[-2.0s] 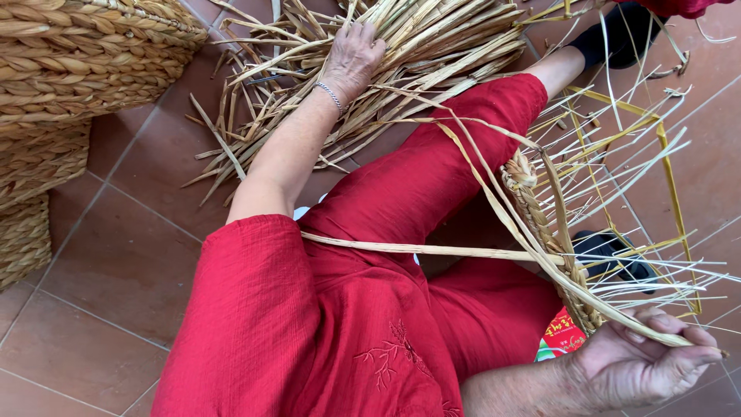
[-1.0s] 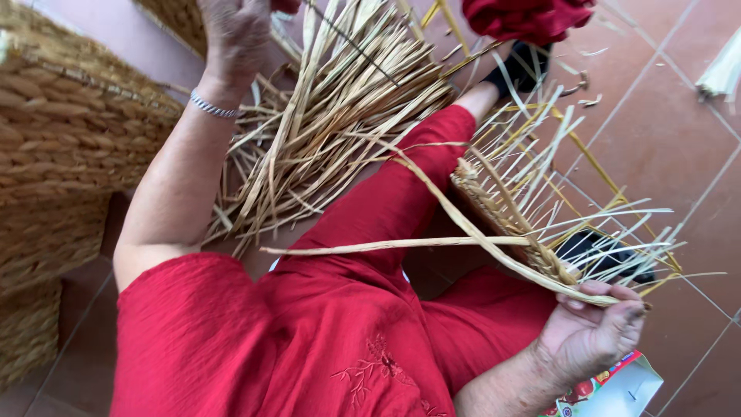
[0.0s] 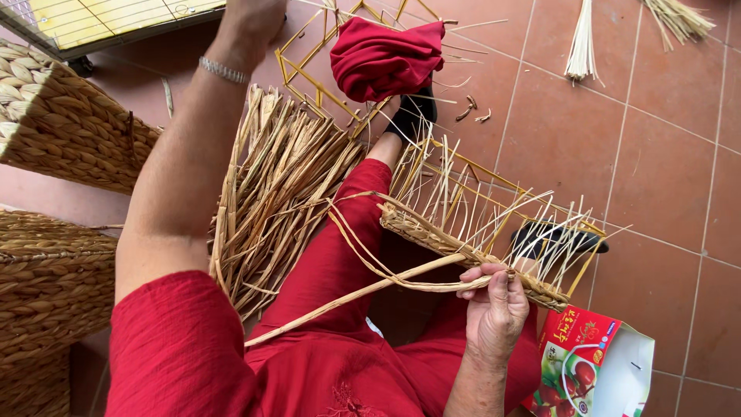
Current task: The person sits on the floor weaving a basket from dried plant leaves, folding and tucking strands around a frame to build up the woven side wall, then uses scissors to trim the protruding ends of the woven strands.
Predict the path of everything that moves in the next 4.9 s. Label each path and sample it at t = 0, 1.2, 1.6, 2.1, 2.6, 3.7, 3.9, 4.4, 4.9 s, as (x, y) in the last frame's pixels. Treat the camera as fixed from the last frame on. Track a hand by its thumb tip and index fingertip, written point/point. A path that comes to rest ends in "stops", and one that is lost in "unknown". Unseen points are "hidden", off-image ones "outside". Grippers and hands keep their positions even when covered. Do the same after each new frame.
unfinished woven basket on yellow frame: (480, 232) (423, 188) (419, 196) (416, 205) (422, 216) (483, 234) (488, 242) (495, 236) (495, 237)
pile of dried plant leaves: (278, 191) (271, 191) (284, 206) (250, 207) (232, 232) (273, 216) stops
left hand: (296, 5)/outside (241, 188)/(228, 201) (292, 265)/(263, 225) (232, 249)/(213, 200) (201, 275)/(222, 243) (424, 274)/(424, 264) (421, 256)/(418, 249) (456, 243)/(456, 236) (458, 258)/(458, 249)
right hand: (503, 274)/(487, 268) (470, 216)/(457, 222) (472, 222)/(461, 229) (471, 234)/(459, 237) (483, 249)/(469, 251) (435, 272)/(437, 264) (455, 273)/(453, 266) (469, 251)/(474, 249) (465, 261)/(469, 260)

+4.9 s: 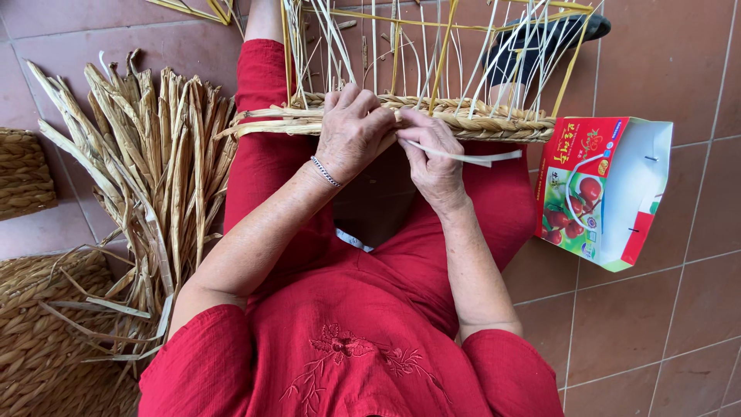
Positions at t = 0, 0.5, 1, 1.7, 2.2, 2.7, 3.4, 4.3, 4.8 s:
left hand: (394, 134)/(388, 123) (353, 177)/(348, 161) (338, 118)/(347, 105) (368, 133)/(367, 130) (310, 118)/(305, 106) (305, 132)/(299, 129) (301, 135)/(306, 129) (323, 83)/(333, 87) (328, 150)/(331, 103)
right hand: (402, 136)/(404, 132) (395, 110)/(397, 77) (387, 122)/(383, 110) (387, 112)/(383, 108) (365, 120)/(370, 118) (375, 106)/(388, 113) (370, 134)/(360, 111) (366, 113)/(366, 103) (355, 118)/(358, 116)

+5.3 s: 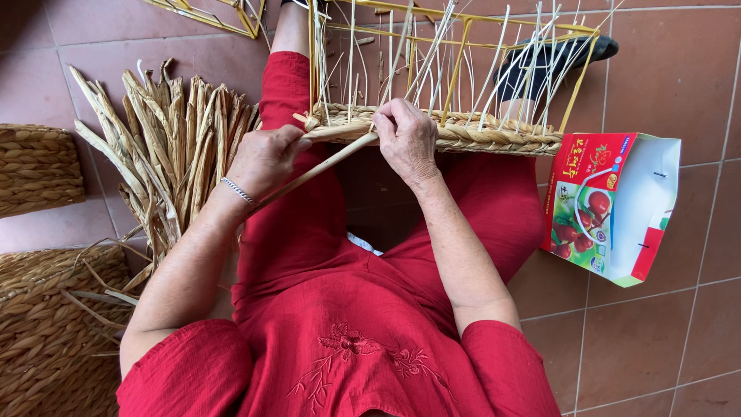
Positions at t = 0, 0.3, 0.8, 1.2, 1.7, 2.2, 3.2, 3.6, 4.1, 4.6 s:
unfinished woven basket on yellow frame: (442, 102) (440, 94) (439, 101) (435, 105) (437, 104) (442, 103) (420, 119) (418, 121) (427, 122) (429, 121)
left hand: (308, 140)/(301, 138) (239, 129)/(237, 128) (149, 113)/(150, 85) (280, 149)/(287, 142) (323, 109)/(323, 102) (351, 97)/(338, 99) (343, 185)/(339, 180) (322, 171)/(325, 153) (350, 162)/(343, 158) (346, 152)/(342, 150)
right hand: (377, 113)/(383, 118) (380, 110)/(382, 113) (378, 109)/(379, 111) (369, 110)/(359, 101) (368, 123)/(366, 114) (373, 120)/(372, 114) (355, 153)/(349, 147) (355, 152)/(353, 144) (364, 149)/(364, 142) (364, 148)/(362, 141)

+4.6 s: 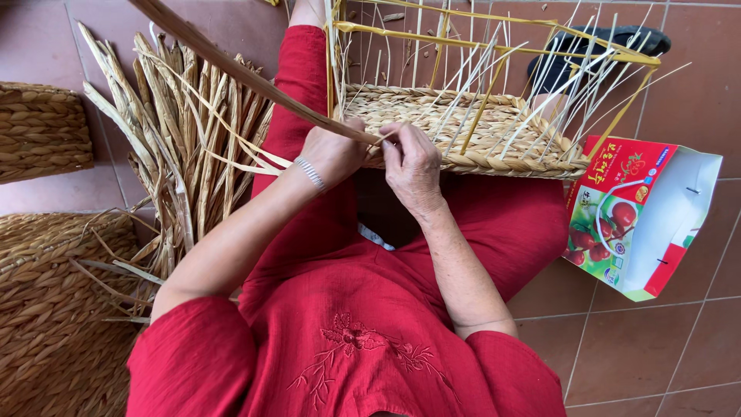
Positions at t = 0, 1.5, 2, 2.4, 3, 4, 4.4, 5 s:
unfinished woven basket on yellow frame: (461, 118) (470, 90) stops
left hand: (368, 142)/(363, 139) (308, 85)/(318, 102) (309, 98)/(314, 113) (309, 141)/(314, 162) (291, 152)/(278, 151) (331, 72)/(333, 75) (322, 120)/(346, 113) (330, 112)/(324, 78)
right hand: (388, 141)/(387, 134) (367, 106)/(374, 99) (388, 98)/(394, 102) (388, 86)/(395, 80) (381, 121)/(376, 104) (372, 104)/(367, 96) (361, 103)/(366, 101) (356, 110)/(361, 109)

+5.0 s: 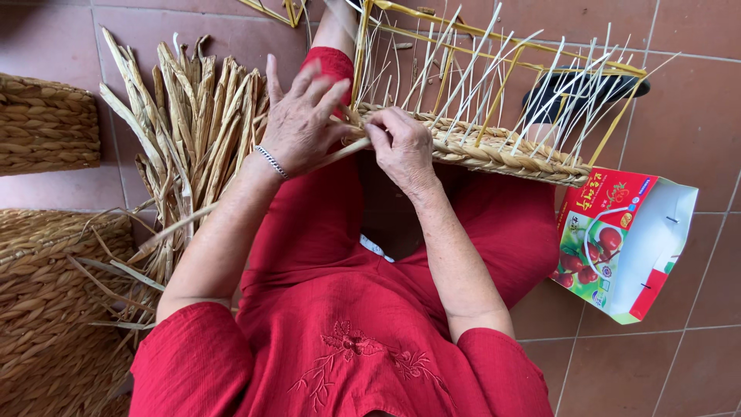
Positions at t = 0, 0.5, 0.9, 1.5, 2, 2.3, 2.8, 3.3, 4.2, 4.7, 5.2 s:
unfinished woven basket on yellow frame: (477, 118) (474, 119) (482, 122) (475, 120) (473, 115) (472, 117) (473, 120) (466, 128) (492, 137) (463, 169) (443, 138)
left hand: (344, 126)/(342, 94) (318, 136)/(317, 114) (300, 173)/(296, 167) (193, 136)/(183, 120) (351, 79)/(358, 55) (355, 79)/(358, 57) (329, 80)/(329, 91) (316, 93)/(315, 84) (313, 125)/(319, 133) (277, 160)/(283, 163) (272, 103)/(277, 105)
right hand: (370, 125)/(375, 125) (375, 119)/(387, 99) (362, 121)/(362, 113) (368, 118)/(370, 112) (353, 105)/(357, 88) (342, 110)/(352, 101) (435, 135)/(430, 127) (625, 201)/(626, 195) (624, 234)/(583, 211) (557, 298)/(532, 279) (534, 255)/(533, 239)

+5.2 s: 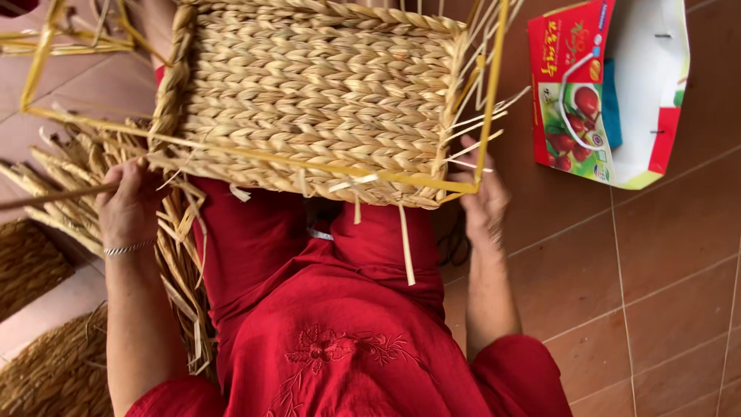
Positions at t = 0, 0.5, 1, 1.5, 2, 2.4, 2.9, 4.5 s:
unfinished woven basket on yellow frame: (313, 102) (291, 94) (291, 98) (314, 102) (309, 122) (299, 156) (292, 168) (247, 158)
red printed cardboard box: (608, 93) (611, 104) (583, 162) stops
black scissors: (453, 241) (453, 241) (453, 241) (450, 240) (564, 221) (541, 216) (302, 172) (292, 169)
left hand: (130, 161)/(139, 159) (129, 157)/(145, 151) (148, 150)/(166, 148) (111, 191)/(118, 190) (239, 181)/(218, 161) (281, 298)/(267, 285) (283, 315)/(278, 308) (281, 312)/(273, 310)
right hand: (473, 179)/(470, 159) (584, 145)/(601, 132) (529, 212)/(535, 209) (446, 231)/(464, 231) (568, 218)/(562, 203) (515, 328)/(478, 208) (246, 203)/(283, 201) (231, 191)/(271, 194)

